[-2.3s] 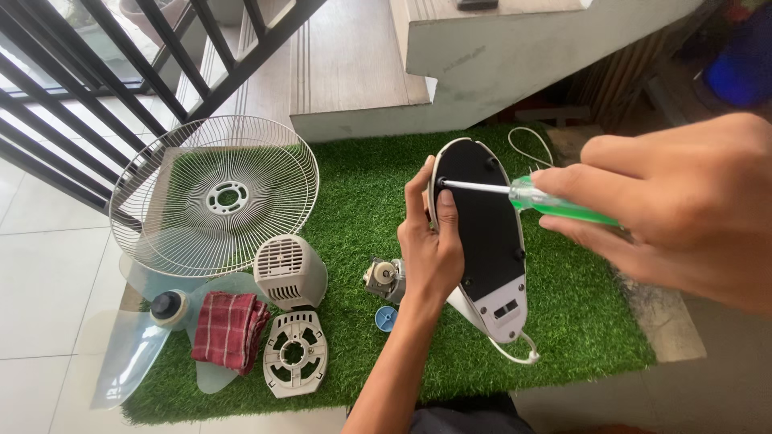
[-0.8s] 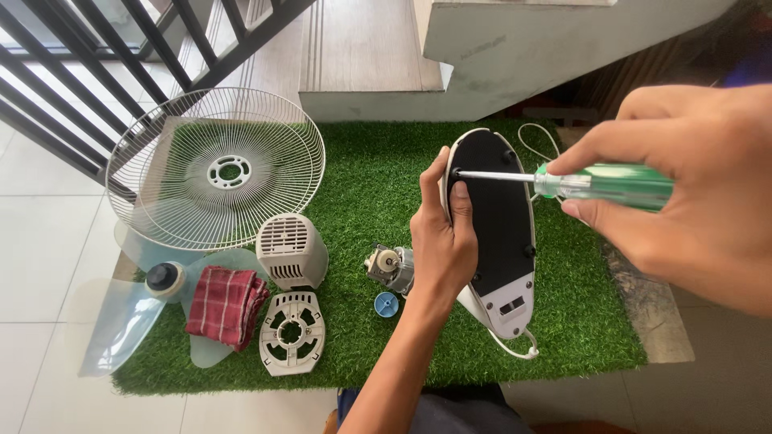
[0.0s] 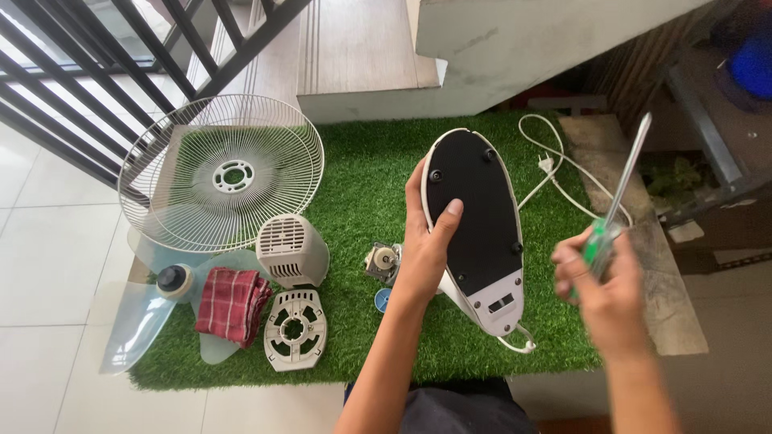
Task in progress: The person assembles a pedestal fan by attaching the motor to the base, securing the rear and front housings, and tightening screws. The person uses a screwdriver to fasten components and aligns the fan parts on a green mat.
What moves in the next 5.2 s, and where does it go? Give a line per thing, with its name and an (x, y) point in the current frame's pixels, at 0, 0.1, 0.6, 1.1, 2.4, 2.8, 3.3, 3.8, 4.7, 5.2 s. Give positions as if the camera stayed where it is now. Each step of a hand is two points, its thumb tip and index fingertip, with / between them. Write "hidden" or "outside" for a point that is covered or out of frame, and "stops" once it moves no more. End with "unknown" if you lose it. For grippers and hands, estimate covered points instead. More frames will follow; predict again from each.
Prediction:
green-handled screwdriver: (607, 225) (586, 252) (600, 299) (647, 342) (639, 396) (619, 394) (556, 312) (550, 285) (612, 314) (634, 339)
white fan body with motor and cord: (470, 241) (474, 245) (544, 273) (572, 329) (573, 399) (569, 398) (506, 317) (490, 297) (495, 293) (503, 300)
left hand: (459, 205)/(431, 159) (460, 211)/(434, 168) (583, 249)/(533, 178) (431, 340)/(410, 262) (456, 389)/(470, 364) (436, 377)/(460, 355) (388, 310)/(406, 285) (361, 304)/(385, 281) (370, 275)/(401, 247) (377, 267)/(420, 237)
right hand: (562, 251)/(571, 250) (530, 275)/(549, 272) (539, 322)/(591, 294) (596, 356)/(622, 327) (654, 404)/(633, 392) (629, 402)/(604, 394) (558, 318)/(523, 318) (539, 289)/(530, 295) (560, 326)/(591, 329) (581, 344)/(609, 343)

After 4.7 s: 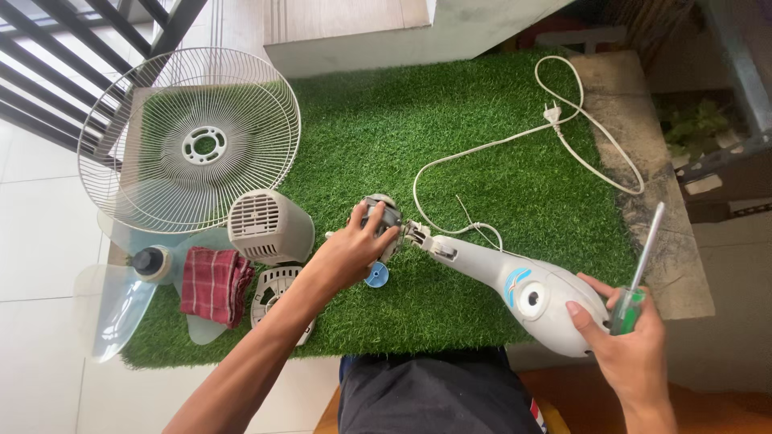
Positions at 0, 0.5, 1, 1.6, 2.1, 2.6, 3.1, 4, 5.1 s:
green-handled screwdriver: (633, 291) (657, 316) (655, 321) (648, 318) (654, 317) (658, 332) (678, 348) (675, 356) (684, 346)
white fan body with motor and cord: (501, 270) (510, 277) (510, 277) (509, 275) (507, 277) (514, 280) (536, 292) (542, 292) (537, 285)
left hand: (363, 254)/(395, 222) (370, 246)/(416, 210) (377, 251)/(408, 214) (371, 252)/(399, 213) (361, 264)/(320, 232) (364, 224)/(364, 200) (414, 219)/(426, 200) (415, 204)/(428, 190) (396, 213)/(408, 183)
right hand: (574, 305)/(608, 306) (596, 322)/(627, 318) (593, 323)/(624, 322) (586, 319)/(617, 322) (593, 315)/(622, 320) (603, 331)/(626, 334) (634, 342)/(645, 349) (631, 348)/(648, 343) (639, 340)/(650, 340)

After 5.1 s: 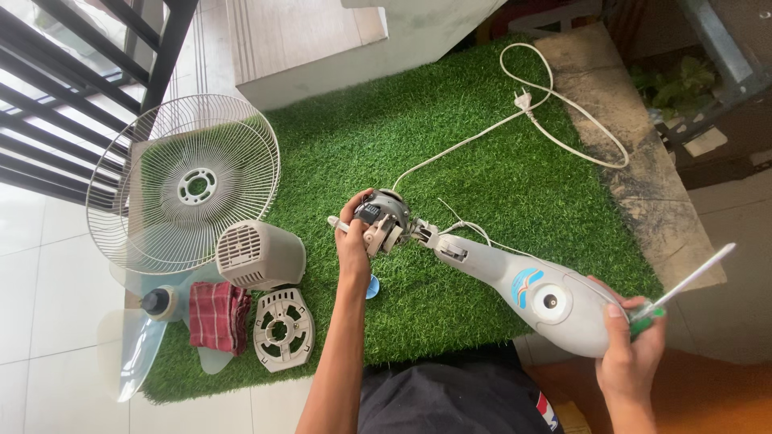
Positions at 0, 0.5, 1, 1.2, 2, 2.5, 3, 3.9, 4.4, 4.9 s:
green-handled screwdriver: (655, 307) (618, 288) (432, 258) (437, 258) (442, 250) (442, 246) (440, 249) (467, 257) (596, 357) (601, 358)
white fan body with motor and cord: (503, 270) (506, 270) (507, 273) (509, 274) (511, 275) (506, 280) (501, 282) (505, 280) (503, 288) (489, 303)
left hand: (361, 223)/(369, 193) (367, 230)/(372, 199) (372, 240)/(380, 209) (374, 244)/(381, 212) (384, 249)/(370, 206) (382, 237)/(367, 198) (380, 232)/(366, 199) (384, 233)/(378, 203) (375, 236)/(376, 209) (369, 225)/(365, 205)
right hand: (612, 309)/(625, 307) (574, 296)/(580, 295) (418, 267)/(422, 246) (417, 272)/(421, 249) (410, 276)/(425, 245) (413, 274)/(426, 249) (418, 266)/(424, 252) (444, 275)/(445, 254) (570, 368)/(581, 362) (570, 364)/(576, 357)

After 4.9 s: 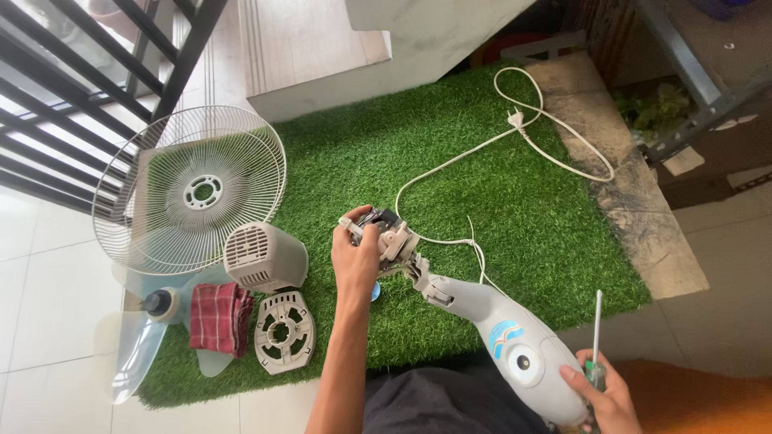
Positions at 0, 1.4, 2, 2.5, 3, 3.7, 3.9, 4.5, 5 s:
green-handled screwdriver: (595, 365) (597, 337) (593, 346) (592, 346) (591, 341) (583, 358) (584, 357) (601, 334) (603, 328)
white fan body with motor and cord: (486, 309) (472, 305) (470, 307) (468, 307) (466, 305) (464, 306) (464, 307) (475, 307) (476, 305)
left hand: (370, 230)/(367, 211) (363, 221)/(359, 202) (354, 222)/(358, 212) (336, 219)/(344, 204) (334, 223)/(346, 208) (334, 215)/(347, 201) (333, 215)/(348, 199) (343, 224)/(362, 207) (345, 226)/(363, 211)
right hand: (565, 372)/(571, 365) (568, 335)/(568, 326) (564, 344)/(565, 334) (561, 347)/(565, 338) (558, 343)/(561, 334) (547, 359)/(557, 349) (549, 359)/(556, 350) (577, 337)/(576, 328) (581, 329)/(577, 323)

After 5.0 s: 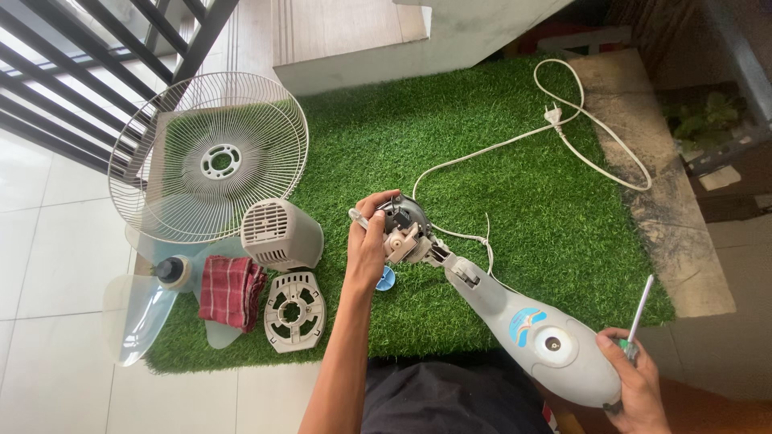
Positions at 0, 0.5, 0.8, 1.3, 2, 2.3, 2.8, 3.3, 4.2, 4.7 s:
green-handled screwdriver: (628, 344) (633, 340) (624, 354) (614, 369) (618, 365) (628, 350) (610, 385) (627, 316) (636, 305) (651, 296)
left hand: (376, 211)/(395, 198) (374, 215)/(393, 199) (368, 212)/(391, 200) (368, 207)/(389, 197) (391, 212)/(389, 197) (405, 227)/(393, 199) (401, 221)/(386, 199) (389, 218)/(374, 201) (381, 202)/(375, 192) (377, 227)/(353, 221)
right hand: (605, 341)/(601, 334) (607, 339)/(605, 332) (594, 354)/(596, 346) (579, 364)/(586, 357) (587, 364)/(590, 357) (600, 348)/(598, 341) (574, 380)/(581, 374) (605, 316)/(599, 312) (592, 301)/(622, 302) (608, 286)/(630, 294)

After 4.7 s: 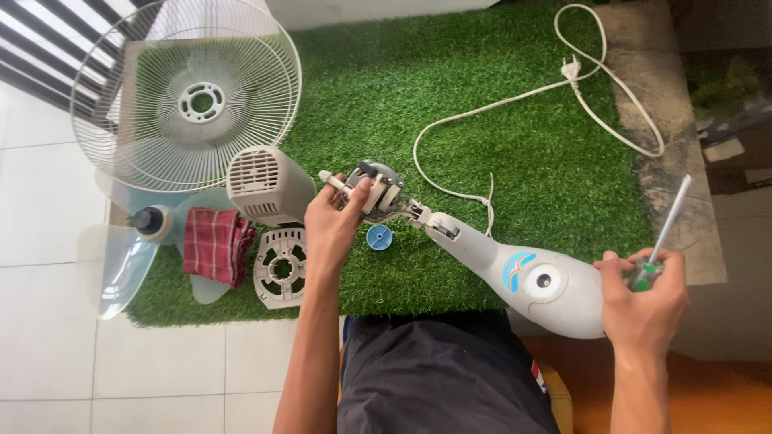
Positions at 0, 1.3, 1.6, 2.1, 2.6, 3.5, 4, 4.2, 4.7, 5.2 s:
green-handled screwdriver: (650, 264) (618, 247) (609, 255) (581, 244) (473, 281) (361, 275) stops
white fan body with motor and cord: (495, 263) (486, 200) (487, 200) (488, 179) (479, 186) (479, 186) (479, 186) (479, 186) (479, 186) (490, 184)
small blue knob: (379, 236) (379, 236) (379, 236) (379, 236) (379, 236) (363, 242) (394, 291) (418, 287) (447, 280) (462, 265)
left hand: (366, 183)/(338, 176) (367, 208)/(335, 200) (364, 206)/(335, 194) (364, 211)/(348, 201) (371, 300)/(361, 279) (350, 324)/(353, 312) (402, 313)/(394, 283) (425, 293)/(422, 268) (456, 284)/(450, 261) (477, 282)/(469, 251)
right hand: (608, 253)/(629, 262) (564, 244)/(595, 246) (560, 247)/(587, 255) (548, 239)/(572, 241) (469, 295)/(468, 277) (365, 257)/(379, 228) (407, 293)/(402, 276) (432, 297)/(422, 268) (532, 264)/(561, 222) (537, 265)/(546, 240)

